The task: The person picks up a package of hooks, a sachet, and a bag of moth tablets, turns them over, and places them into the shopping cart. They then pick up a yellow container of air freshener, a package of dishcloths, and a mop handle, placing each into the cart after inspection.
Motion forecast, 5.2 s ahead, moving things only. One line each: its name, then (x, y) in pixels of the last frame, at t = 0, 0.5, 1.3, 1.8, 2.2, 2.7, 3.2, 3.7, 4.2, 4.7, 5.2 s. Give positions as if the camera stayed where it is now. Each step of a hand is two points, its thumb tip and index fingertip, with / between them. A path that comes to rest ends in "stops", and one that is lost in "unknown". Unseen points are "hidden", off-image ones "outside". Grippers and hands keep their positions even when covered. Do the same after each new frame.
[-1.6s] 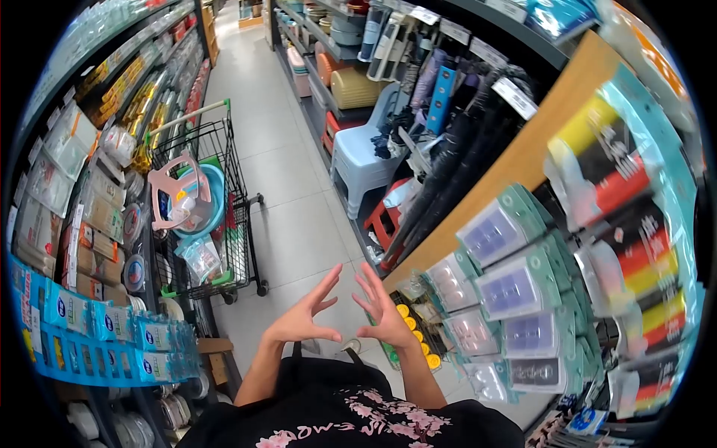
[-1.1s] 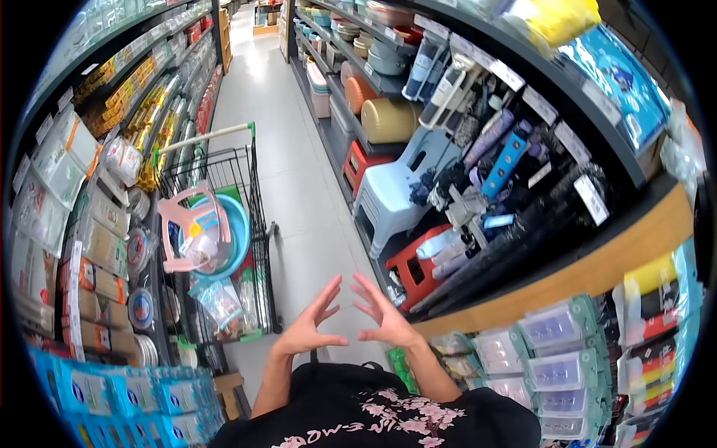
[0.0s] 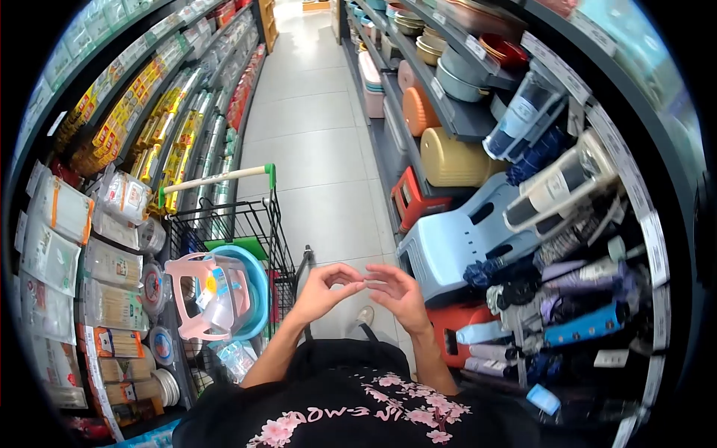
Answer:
black wire shopping cart with green trim: (230, 280) (230, 280) (230, 285) (235, 274) (237, 252) (245, 236) (250, 222) (249, 205) (249, 174) (261, 138) (267, 124)
left hand: (365, 289)/(366, 275) (350, 188)/(352, 181) (241, 167)/(241, 170) (251, 150)/(250, 152) (259, 129)/(258, 132) (271, 116)/(269, 123) (250, 107)/(256, 107) (258, 97)/(263, 99) (263, 79)/(266, 81) (270, 56)/(271, 59) (270, 51)/(271, 54)
right hand: (372, 300)/(376, 265) (363, 195)/(361, 179) (319, 130)/(319, 129) (275, 117)/(272, 120) (283, 116)/(272, 122) (293, 102)/(277, 110) (275, 84)/(272, 91) (278, 61)/(276, 64) (291, 55)/(288, 59) (287, 55)/(280, 58) (285, 44)/(281, 46)

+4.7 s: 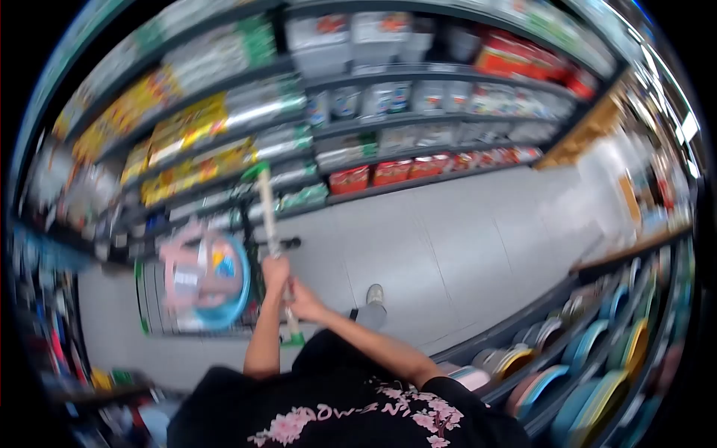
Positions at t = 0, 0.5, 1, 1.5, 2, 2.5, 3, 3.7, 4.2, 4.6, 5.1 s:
black wire shopping cart with green trim: (213, 274) (240, 267) (270, 264) (318, 244) (361, 252) (412, 244) (460, 211) (502, 198) (526, 193) (540, 183) (551, 169)
left hand: (284, 256)/(284, 261) (335, 237)/(333, 241) (363, 238)/(360, 241) (397, 273)/(391, 287) (430, 277)/(424, 284) (471, 259)/(467, 268) (503, 235)/(493, 242) (529, 216)/(526, 225) (547, 211)/(545, 216) (560, 201)/(558, 207) (568, 190)/(567, 194)
right hand: (281, 300)/(288, 281) (338, 278)/(342, 263) (383, 237)/(374, 224) (395, 261)/(389, 255) (433, 258)/(430, 253) (470, 244)/(467, 239) (503, 231)/(492, 226) (527, 206)/(522, 203) (545, 199)/(542, 195) (555, 192)/(553, 189) (563, 182)/(560, 180)

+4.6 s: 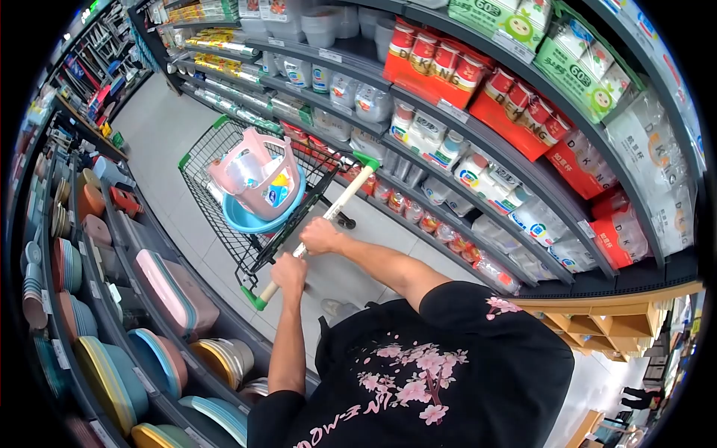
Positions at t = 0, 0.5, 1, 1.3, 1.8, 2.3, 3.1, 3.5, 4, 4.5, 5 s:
black wire shopping cart with green trim: (263, 193) (312, 207) (357, 228) (383, 246) (425, 266) (469, 276) (490, 315) (504, 338) (526, 357) (534, 364) (537, 371)
left hand: (300, 258)/(294, 262) (344, 274)/(338, 277) (391, 291)/(382, 296) (413, 305)/(406, 307) (450, 319)/(442, 322) (478, 328)/(471, 332) (504, 348)/(499, 352) (503, 359)/(496, 361) (515, 378)/(506, 382) (522, 388)/(514, 391) (521, 395)/(511, 399)
right hand: (314, 248)/(316, 242) (357, 264)/(357, 257) (402, 283)/(401, 275) (424, 293)/(424, 285) (457, 309)/(460, 301) (485, 316)/(487, 311) (515, 337)/(513, 330) (509, 365)/(506, 360) (513, 387)/(509, 382) (515, 393)/(510, 387) (517, 402)/(513, 397)

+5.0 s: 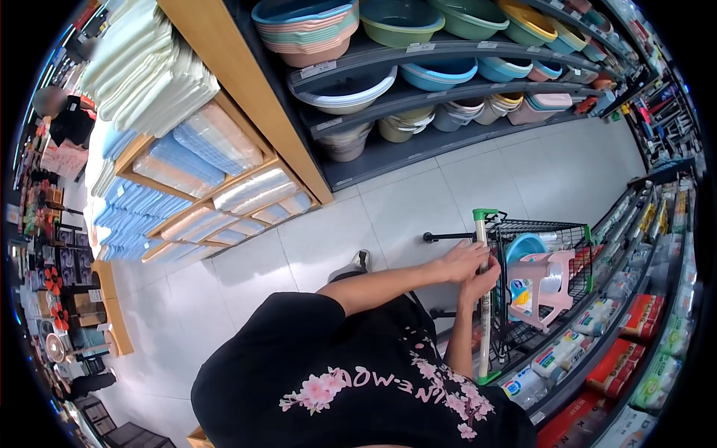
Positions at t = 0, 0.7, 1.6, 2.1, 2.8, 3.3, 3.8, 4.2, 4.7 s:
black wire shopping cart with green trim: (532, 286) (516, 283) (492, 287) (487, 306) (503, 300) (507, 283) (513, 262) (521, 259) (536, 261)
left hand: (473, 271)/(488, 255) (460, 268)/(475, 253) (434, 274)/(449, 264) (390, 289)/(401, 283) (443, 295)/(455, 277) (450, 281)/(457, 264) (458, 265)/(468, 240) (466, 260)/(476, 238) (481, 261)/(489, 242)
right hand: (480, 259)/(493, 257) (465, 257)/(480, 254) (449, 266)/(463, 256) (441, 278)/(452, 265) (444, 296)/(451, 305) (448, 285)/(457, 293) (458, 271)/(465, 277) (467, 267)/(474, 273) (477, 271)/(483, 275)

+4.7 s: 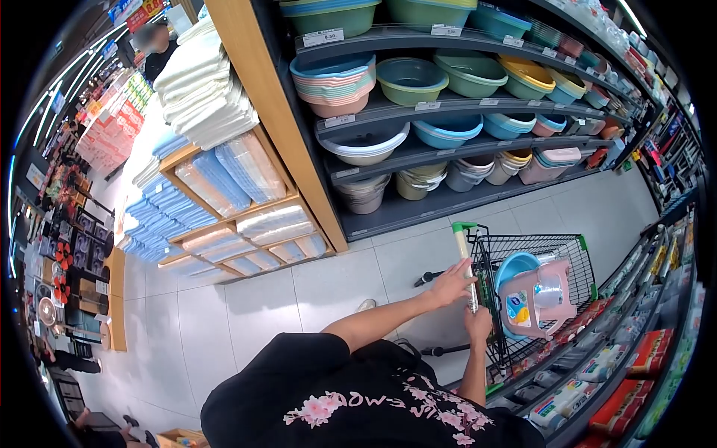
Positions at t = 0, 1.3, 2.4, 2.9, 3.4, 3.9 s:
black wire shopping cart with green trim: (527, 297) (547, 291) (573, 258) (589, 252) (607, 253) (618, 253)
left hand: (471, 296)/(479, 279) (502, 294)/(505, 275) (542, 268)/(544, 253) (557, 262)/(558, 248) (574, 260)/(574, 247) (589, 258)/(589, 245)
right hand: (469, 308)/(475, 313) (499, 303)/(505, 307) (538, 279)/(540, 286) (553, 273)/(555, 279) (570, 270)/(570, 274) (586, 286)/(589, 289)

